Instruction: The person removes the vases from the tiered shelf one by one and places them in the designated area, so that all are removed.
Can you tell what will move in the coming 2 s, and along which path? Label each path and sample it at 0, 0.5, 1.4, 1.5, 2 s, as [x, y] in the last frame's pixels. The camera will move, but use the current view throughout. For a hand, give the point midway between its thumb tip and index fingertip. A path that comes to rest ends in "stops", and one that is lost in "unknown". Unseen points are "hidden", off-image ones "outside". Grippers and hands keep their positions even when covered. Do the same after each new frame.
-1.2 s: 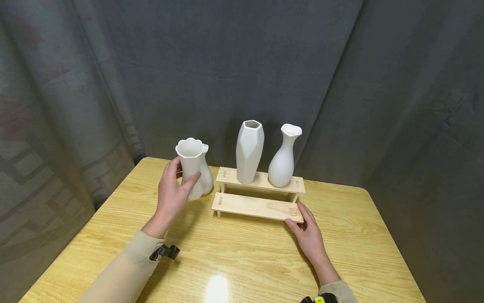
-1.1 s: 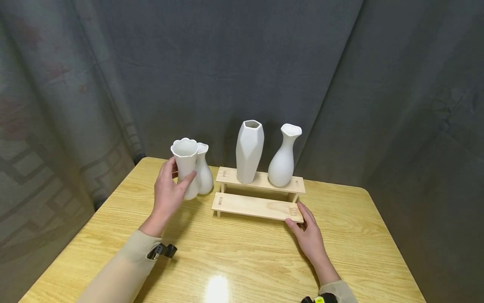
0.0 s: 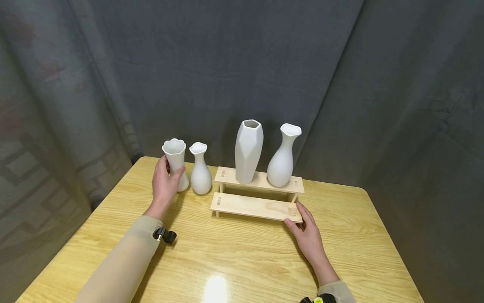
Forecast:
left hand: [177, 162] [174, 162] [163, 156] [167, 155] [208, 154]

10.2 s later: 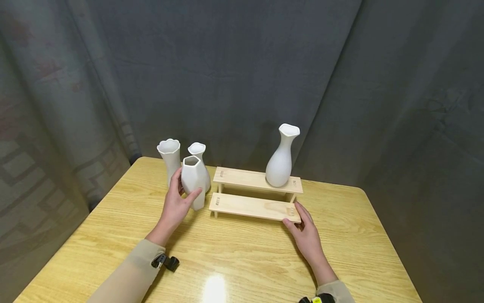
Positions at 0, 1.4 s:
left hand: [192, 179] [224, 163]

